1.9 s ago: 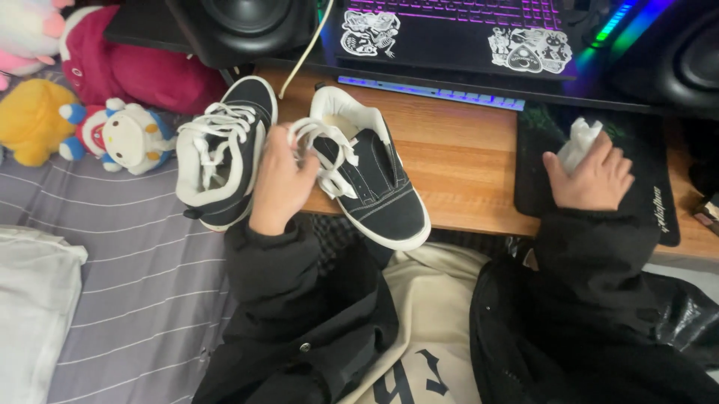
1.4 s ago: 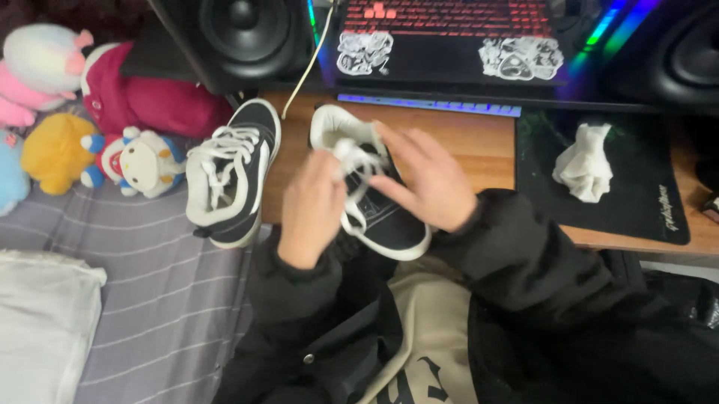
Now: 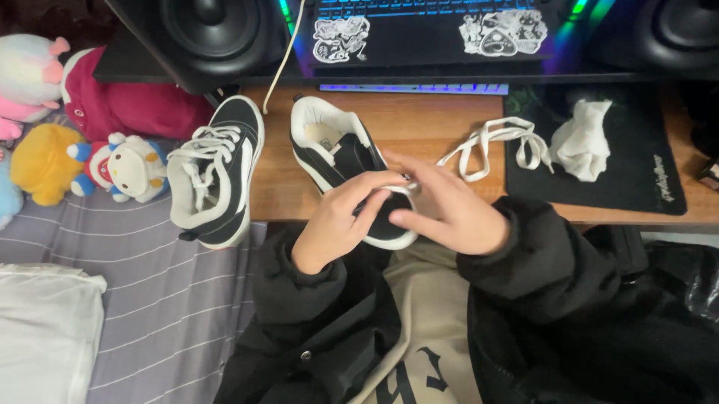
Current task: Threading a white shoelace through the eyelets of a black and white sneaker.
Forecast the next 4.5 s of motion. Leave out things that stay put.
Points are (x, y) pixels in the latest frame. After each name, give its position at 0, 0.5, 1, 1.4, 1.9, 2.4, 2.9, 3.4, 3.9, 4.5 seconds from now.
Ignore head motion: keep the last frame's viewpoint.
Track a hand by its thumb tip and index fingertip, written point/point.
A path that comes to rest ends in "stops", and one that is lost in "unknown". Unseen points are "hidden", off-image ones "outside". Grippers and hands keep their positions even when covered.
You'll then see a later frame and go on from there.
black and white sneaker: (351, 166) (351, 166) (357, 173) (358, 174) (359, 174) (361, 173) (364, 172) (363, 167) (364, 176) (361, 180)
white shoelace: (477, 148) (467, 160) (484, 146) (482, 145) (484, 147) (485, 146) (474, 160) (477, 165) (468, 159) (474, 152)
left hand: (388, 190)/(405, 181) (381, 180)/(386, 171) (369, 172)/(367, 169) (370, 181)/(367, 175) (374, 180)/(375, 180) (381, 181)/(375, 177) (380, 172)/(374, 178) (365, 156)/(361, 156) (359, 161)/(344, 164) (382, 205)/(368, 186)
right hand: (384, 219)/(382, 155) (439, 160)/(440, 146) (400, 176)/(398, 173) (399, 177)/(402, 171) (394, 177)/(399, 173) (390, 186)/(400, 160) (521, 144)/(531, 137) (548, 118)/(525, 114) (478, 115)/(497, 133) (408, 186)/(413, 192)

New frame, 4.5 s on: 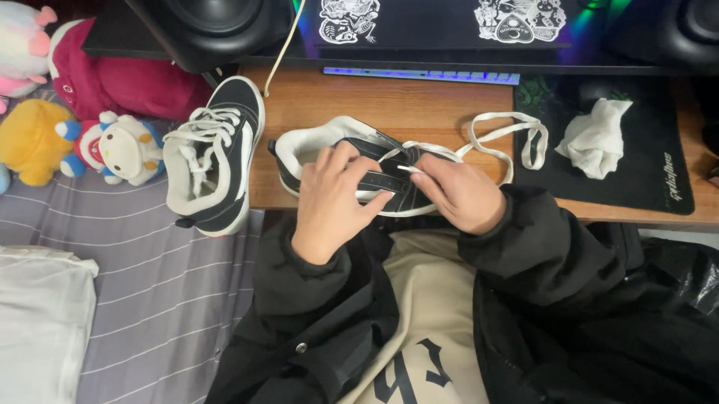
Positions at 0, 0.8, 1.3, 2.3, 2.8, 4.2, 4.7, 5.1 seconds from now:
black and white sneaker: (368, 168) (369, 168) (371, 168) (377, 169) (389, 172) (387, 166) stops
white shoelace: (485, 144) (487, 144) (487, 143) (488, 135) (492, 129) (490, 141) stops
left hand: (388, 195)/(374, 175) (387, 196)/(379, 183) (387, 196)/(380, 190) (399, 197)/(376, 190) (398, 201)/(373, 189) (389, 156)/(392, 153) (397, 150)/(396, 151) (406, 162)/(401, 155)
right hand: (416, 177)/(420, 183) (404, 193)/(429, 208) (400, 189)/(421, 206) (407, 177)/(386, 183) (398, 190)/(401, 188) (399, 172)/(399, 165) (400, 164)/(406, 146) (403, 163)/(406, 157)

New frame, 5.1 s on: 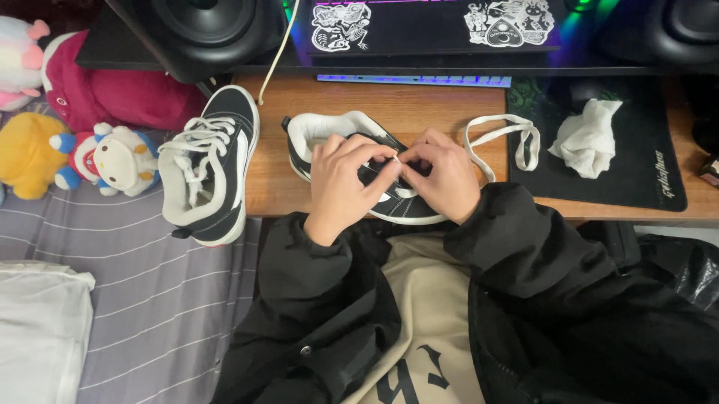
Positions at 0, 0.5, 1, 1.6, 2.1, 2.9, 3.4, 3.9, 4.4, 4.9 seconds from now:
black and white sneaker: (380, 168) (380, 168) (381, 168) (381, 167) (383, 167) (384, 167) (373, 173) (372, 176) stops
white shoelace: (481, 143) (482, 143) (481, 143) (482, 142) (481, 142) (481, 143) (482, 142) (471, 147) (460, 155) (457, 157)
left hand: (400, 166)/(395, 159) (398, 157)/(399, 155) (393, 152)/(389, 151) (371, 138)/(370, 144) (388, 149)/(383, 142) (379, 142)/(379, 141) (338, 133)/(339, 138) (295, 134)/(300, 147) (336, 146)/(338, 157) (356, 146)/(374, 145)
right hand: (398, 167)/(400, 160) (397, 165)/(401, 160) (377, 191)/(409, 130) (376, 194)/(399, 133) (386, 151)/(386, 150) (363, 188)/(391, 122) (360, 204)/(388, 138) (361, 204)/(373, 140) (361, 166)/(363, 175) (374, 142)/(367, 157)

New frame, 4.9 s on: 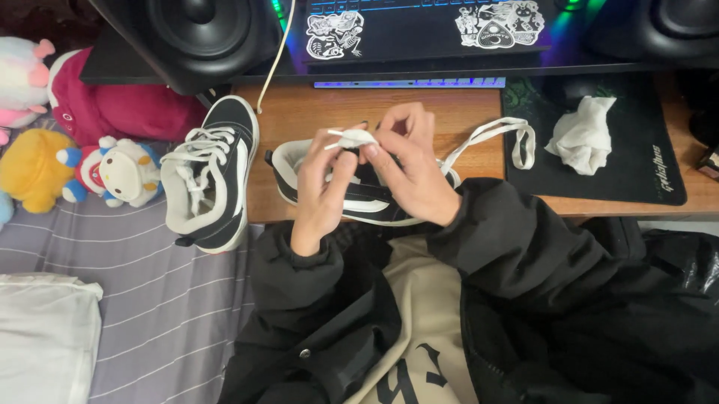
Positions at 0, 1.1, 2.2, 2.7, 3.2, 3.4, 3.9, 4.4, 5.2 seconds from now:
white shoelace: (452, 157) (367, 163) (312, 158) (306, 161) (298, 146) (317, 134) (328, 140) (331, 134) (297, 153)
left hand: (352, 149)/(370, 147) (363, 146)/(366, 158) (215, 135)/(224, 128) (197, 139)/(212, 122) (212, 141)/(222, 121) (347, 161)/(342, 152) (361, 165)/(343, 173) (357, 146)/(352, 164) (226, 133)/(237, 136)
right hand: (369, 144)/(363, 159) (368, 217)/(382, 144) (372, 220)/(380, 152) (358, 198)/(357, 146) (315, 155)/(328, 160) (336, 139)/(337, 155) (341, 147)/(344, 165) (342, 200)/(354, 113) (384, 226)/(387, 153)

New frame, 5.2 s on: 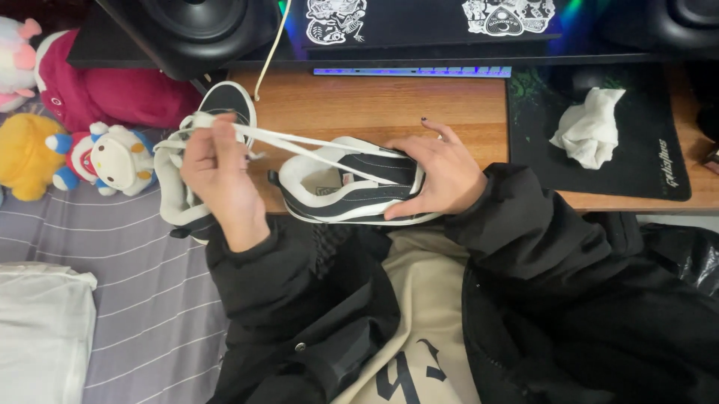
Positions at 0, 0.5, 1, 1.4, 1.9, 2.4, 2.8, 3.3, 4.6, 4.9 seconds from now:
black and white sneaker: (368, 183) (372, 183) (380, 186) (380, 186) (377, 184) (368, 185) (376, 170) (386, 164) (381, 173) (382, 171)
white shoelace: (294, 145) (291, 143) (291, 130) (299, 136) (308, 137) (264, 146) (269, 130) (299, 102) (322, 119) (347, 105)
left hand: (221, 123)/(232, 126) (209, 118)/(224, 110) (274, 124)/(272, 104) (333, 138)/(344, 137) (304, 128)/(317, 128) (196, 129)/(216, 126) (223, 113)/(240, 108) (313, 114)/(297, 98) (357, 165)/(361, 137) (383, 166)/(364, 163)
right hand: (383, 220)/(387, 146) (376, 202)/(371, 142) (329, 148)/(330, 153) (335, 156)/(342, 163) (393, 217)/(395, 136) (391, 213)/(400, 153) (390, 196)/(410, 142) (418, 182)/(414, 144) (377, 150)/(393, 135) (408, 100)/(393, 113)

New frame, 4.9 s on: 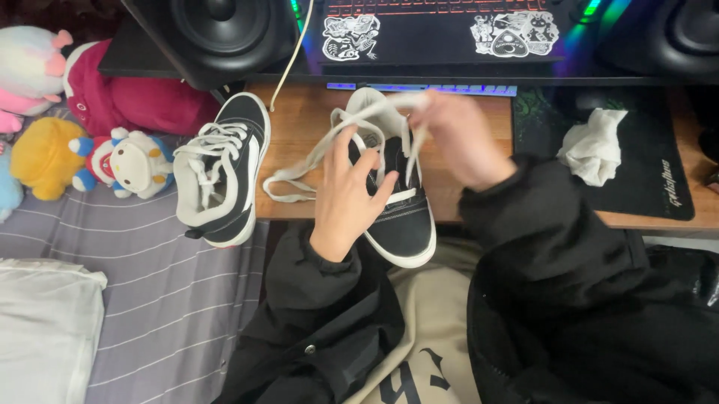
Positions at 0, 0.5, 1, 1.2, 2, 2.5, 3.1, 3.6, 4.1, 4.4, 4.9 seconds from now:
white shoelace: (359, 116) (465, 152) (437, 182) (431, 183) (433, 185) (441, 160) (442, 159) (441, 159) (433, 187) (430, 179) (462, 175)
left hand: (392, 175)/(373, 171) (378, 169)/(375, 172) (392, 173)/(393, 175) (386, 165)/(387, 161) (372, 174)/(391, 169) (354, 182)/(369, 185) (362, 167)/(366, 185) (369, 174)/(371, 184) (407, 201)/(404, 201) (393, 198)/(389, 213) (365, 203)/(359, 219)
right hand: (418, 112)/(403, 124) outside/(690, 39) (480, 115)/(489, 143) (472, 103)/(495, 108) (479, 194)/(486, 210) (531, 134)/(533, 123) (526, 147)/(541, 124) (501, 135)/(504, 120) (410, 202)/(394, 171) (450, 151)/(441, 150) (598, 91)/(561, 84)

